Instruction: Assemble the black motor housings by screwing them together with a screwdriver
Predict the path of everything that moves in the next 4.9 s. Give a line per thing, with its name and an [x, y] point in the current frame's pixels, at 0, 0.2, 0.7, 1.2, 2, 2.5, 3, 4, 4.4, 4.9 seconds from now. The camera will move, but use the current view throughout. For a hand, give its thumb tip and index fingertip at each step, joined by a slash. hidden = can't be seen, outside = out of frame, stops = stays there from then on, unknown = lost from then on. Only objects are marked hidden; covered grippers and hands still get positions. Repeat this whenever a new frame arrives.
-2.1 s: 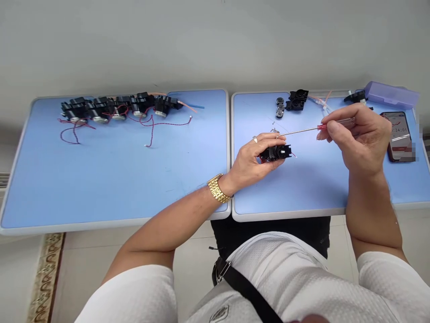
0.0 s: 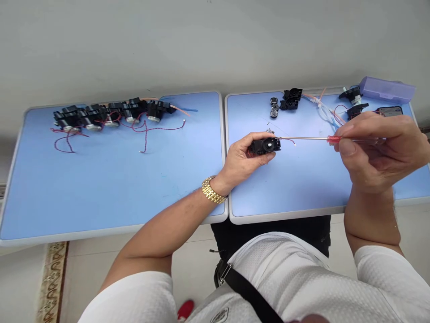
screwdriver with clear and red handle: [332, 139] [329, 146] [312, 155] [308, 155] [308, 145] [306, 146] [306, 146] [305, 143] stops
left hand: [277, 158]/[274, 139] [276, 155]/[271, 138] [273, 152]/[272, 136] [272, 153]/[273, 138] [269, 152]/[272, 137] [270, 152]/[272, 138] [270, 152]/[273, 138] [268, 151]/[271, 137] stops
right hand: [338, 138]/[338, 130] [329, 148]/[337, 140] [315, 154]/[311, 165] [311, 155]/[307, 165] [307, 143]/[309, 144] [302, 146]/[314, 149] [302, 145]/[310, 147] [307, 142]/[303, 143] [301, 140]/[308, 143] [304, 141]/[301, 141]

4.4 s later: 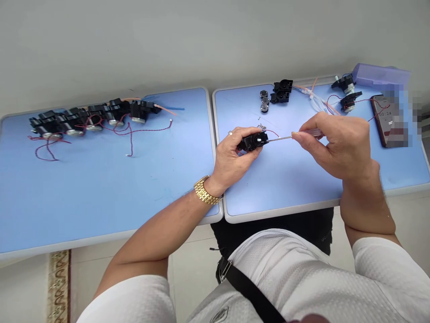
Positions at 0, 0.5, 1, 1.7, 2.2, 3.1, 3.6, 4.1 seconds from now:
right hand: [291, 134]/[299, 136] [294, 135]/[292, 135] [296, 135]/[291, 135] [296, 136]/[289, 135] [291, 136]/[294, 132] [295, 136]/[290, 135] [289, 137]/[297, 138] [288, 139]/[298, 142]

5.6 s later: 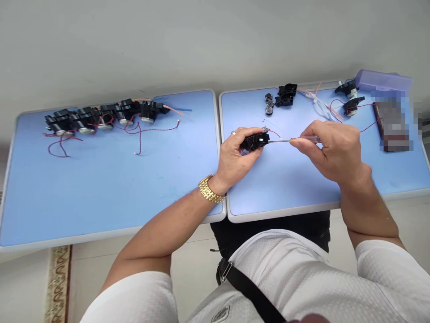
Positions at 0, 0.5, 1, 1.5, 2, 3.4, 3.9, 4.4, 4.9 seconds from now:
right hand: [290, 142]/[302, 144] [293, 138]/[295, 141] [296, 138]/[292, 134] [290, 142]/[301, 143] [296, 141]/[296, 142] [298, 138]/[296, 139] [298, 136]/[299, 138] [292, 141]/[304, 144] [295, 138]/[297, 140]

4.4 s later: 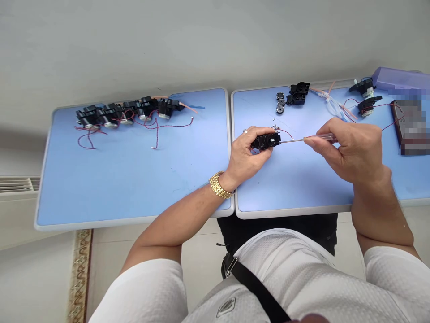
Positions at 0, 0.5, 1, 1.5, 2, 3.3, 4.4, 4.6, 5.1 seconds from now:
black motor housing: [266, 141] [266, 141] [266, 141] [267, 143] [267, 142] [276, 152] [285, 168] [285, 168] [276, 149]
screwdriver with clear and red handle: [307, 139] [307, 138] [308, 135] [308, 141] [307, 139] [328, 121] [293, 124] [294, 124] [314, 118]
left hand: [266, 148]/[274, 133] [267, 148]/[275, 133] [268, 147]/[274, 131] [266, 149]/[275, 133] [268, 148]/[275, 133] [283, 164]/[287, 148] [289, 179]/[298, 168] [289, 179]/[298, 168] [284, 159]/[286, 144]
right hand: [303, 140]/[315, 144] [307, 137]/[308, 139] [307, 137]/[308, 130] [302, 141]/[315, 144] [307, 139]/[307, 139] [332, 123]/[333, 117] [299, 129]/[288, 124] [299, 128]/[289, 123] [322, 117]/[318, 116]

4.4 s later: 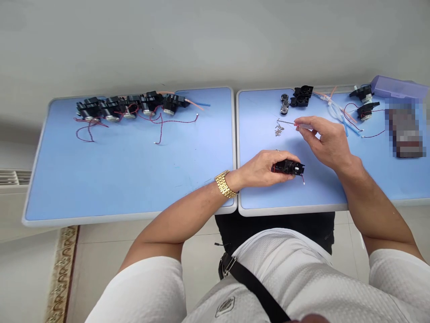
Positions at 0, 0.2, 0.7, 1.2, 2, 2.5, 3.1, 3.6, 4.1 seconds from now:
black motor housing: [288, 167] [288, 167] [281, 148] stops
screwdriver with clear and red handle: [297, 125] [298, 125] [319, 118] [322, 123] [327, 125] [327, 126] [328, 124] [325, 136] [321, 137]
left hand: [292, 177]/[300, 167] [292, 177]/[300, 167] [288, 158]/[290, 143] [288, 155]/[291, 139] [286, 154]/[294, 139] [287, 154]/[293, 139] [287, 156]/[293, 141] [284, 152]/[286, 139] [285, 154]/[288, 142]
right hand: [302, 130]/[292, 124] [303, 129]/[293, 124] [327, 118]/[323, 117] [329, 120]/[324, 121] [332, 120]/[328, 118] [334, 121]/[328, 122] [335, 118]/[330, 119] [333, 135]/[326, 133] [327, 137]/[318, 137]

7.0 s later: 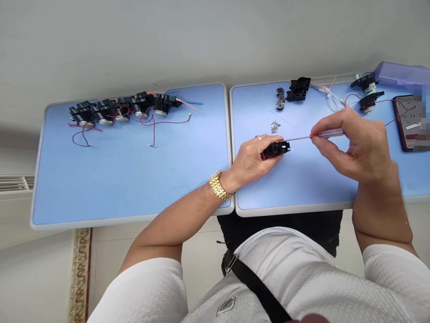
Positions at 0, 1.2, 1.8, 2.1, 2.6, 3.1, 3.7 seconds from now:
right hand: [314, 139]/[309, 135] [312, 136]/[311, 138] [313, 136]/[307, 138] [307, 133]/[318, 139] [310, 131]/[315, 138] stops

